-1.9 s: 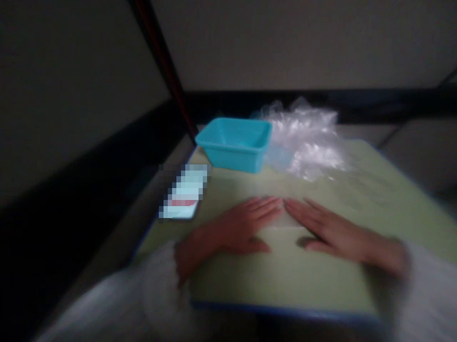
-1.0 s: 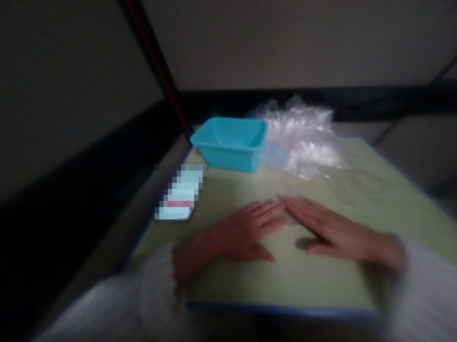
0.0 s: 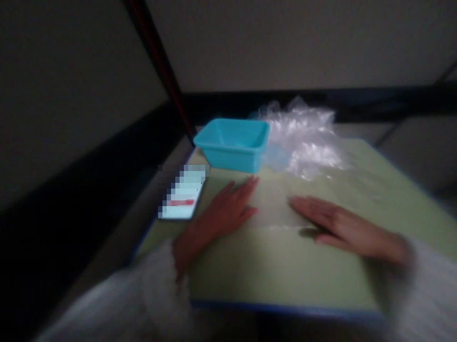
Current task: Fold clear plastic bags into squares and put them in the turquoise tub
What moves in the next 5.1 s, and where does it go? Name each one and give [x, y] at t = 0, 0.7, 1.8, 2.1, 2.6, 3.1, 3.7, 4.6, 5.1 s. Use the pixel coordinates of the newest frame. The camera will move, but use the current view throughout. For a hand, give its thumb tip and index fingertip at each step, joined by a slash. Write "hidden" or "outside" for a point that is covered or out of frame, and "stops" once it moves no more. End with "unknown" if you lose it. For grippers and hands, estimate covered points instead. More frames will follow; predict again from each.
clear plastic bag: [277, 203] [277, 204] [279, 204] [278, 204] [281, 204] [281, 204] [283, 200] [287, 228] [286, 219]
left hand: [253, 209]/[257, 182] [255, 207]/[261, 184] [259, 220]/[268, 200] [259, 222]/[268, 200] [264, 226]/[270, 210] [264, 230]/[270, 210] [258, 213]/[267, 209] [266, 207]/[262, 213] [267, 229]/[262, 200]
right hand: [312, 242]/[294, 205] [312, 244]/[292, 223] [308, 230]/[295, 215] [309, 231]/[293, 216] [313, 231]/[301, 227] [311, 231]/[302, 229] [315, 215]/[307, 213] [320, 205]/[324, 212] [309, 198]/[315, 203]

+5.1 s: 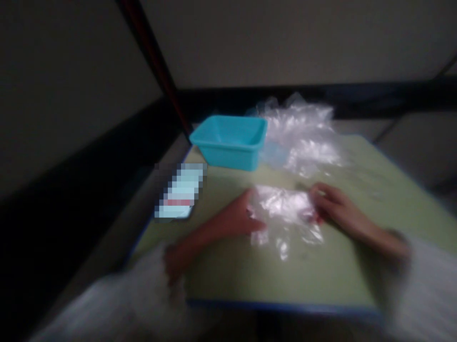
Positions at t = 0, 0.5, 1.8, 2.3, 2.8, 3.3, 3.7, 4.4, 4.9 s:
clear plastic bag: [284, 217] [281, 217] [277, 224] [283, 227] stops
left hand: [266, 227]/[261, 198] [255, 219]/[252, 186] [246, 191]/[246, 183] [277, 217]/[277, 216] [257, 203]/[255, 207] [268, 208]/[265, 210] stops
right hand: [308, 196]/[313, 201] [307, 203]/[315, 208] [307, 250]/[289, 203] [307, 235]/[289, 226] [308, 228]/[297, 225] [320, 255]/[323, 263] [317, 255]/[326, 265] [316, 250]/[325, 263] [328, 255]/[315, 257]

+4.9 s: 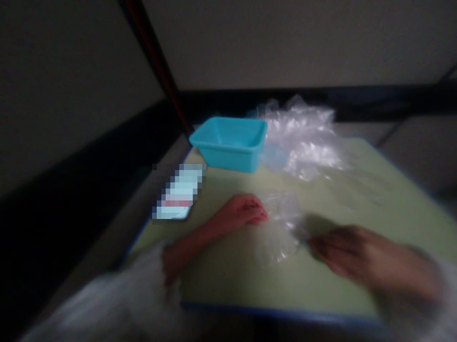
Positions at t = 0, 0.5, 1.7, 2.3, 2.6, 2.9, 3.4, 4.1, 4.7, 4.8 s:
clear plastic bag: [280, 228] [280, 228] [275, 215] [279, 205] [279, 205] [281, 210] [282, 214] [284, 213] [282, 218] [281, 217]
left hand: [267, 212]/[263, 215] [266, 212]/[263, 214] [253, 203]/[251, 209] [247, 199]/[249, 198] [247, 200]/[248, 194] [251, 204]/[254, 199] [249, 200]/[250, 192] [256, 210]/[261, 204] [259, 213]/[266, 211] [259, 213]/[265, 211]
right hand: [326, 261]/[313, 262] [317, 244]/[308, 243] [317, 231]/[307, 230] [309, 203]/[312, 213] [307, 203]/[313, 209] [307, 209]/[312, 199] [308, 210]/[310, 204] [311, 211]/[311, 207] [308, 216]/[301, 207] [307, 217]/[299, 204]

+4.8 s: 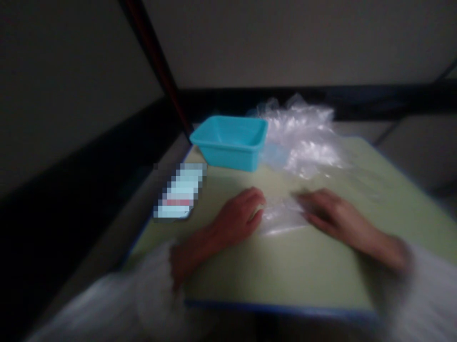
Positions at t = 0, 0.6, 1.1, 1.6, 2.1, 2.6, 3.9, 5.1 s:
clear plastic bag: [282, 216] [289, 209] [277, 205] stops
left hand: [260, 212]/[266, 210] [266, 222]/[272, 222] [251, 207]/[258, 207] [285, 257]/[295, 218] [286, 263]/[296, 221] [283, 269]/[296, 224] unknown
right hand: [307, 214]/[299, 202] [307, 212]/[308, 202] [308, 220]/[305, 218] [311, 240]/[294, 228] [311, 237]/[298, 230] [312, 235]/[302, 231] [313, 235]/[302, 230] [318, 236]/[306, 232]

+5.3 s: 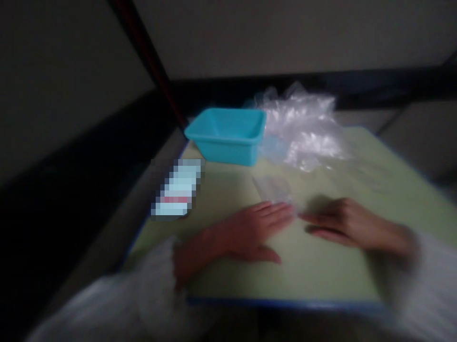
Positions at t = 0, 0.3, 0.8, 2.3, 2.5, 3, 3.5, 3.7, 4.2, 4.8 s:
clear plastic bag: [276, 196] [276, 195] [280, 202] [279, 201] [279, 201] [280, 201] [279, 195] [277, 195] [279, 195] [281, 204]
right hand: [316, 233]/[301, 220] [313, 234]/[299, 224] [313, 235]/[299, 227] [313, 235]/[302, 230] [313, 235]/[303, 230] [318, 227]/[306, 222] [315, 219]/[309, 220] [315, 221]/[307, 222] [312, 222]/[305, 223] [307, 225]/[297, 224]

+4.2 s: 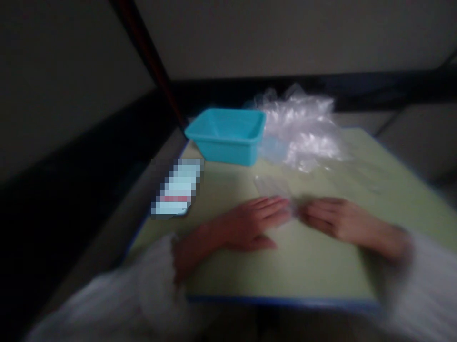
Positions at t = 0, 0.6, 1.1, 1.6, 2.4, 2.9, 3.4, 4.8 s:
clear plastic bag: [278, 195] [280, 203] [283, 205] [282, 203] [283, 198] [278, 200] [278, 200] [278, 205]
left hand: [279, 252]/[291, 215] [271, 230]/[270, 218] [272, 216]/[271, 216] [272, 217]/[271, 220] [266, 206]/[260, 179] [265, 206]/[261, 181] [265, 203]/[264, 186] [282, 226]/[280, 196]
right hand: [311, 222]/[303, 222] [306, 225]/[295, 224] [304, 228]/[296, 218] [305, 218]/[294, 216] [297, 188]/[300, 179] [276, 225]/[270, 190] [277, 227]/[270, 190] [277, 230]/[273, 190]

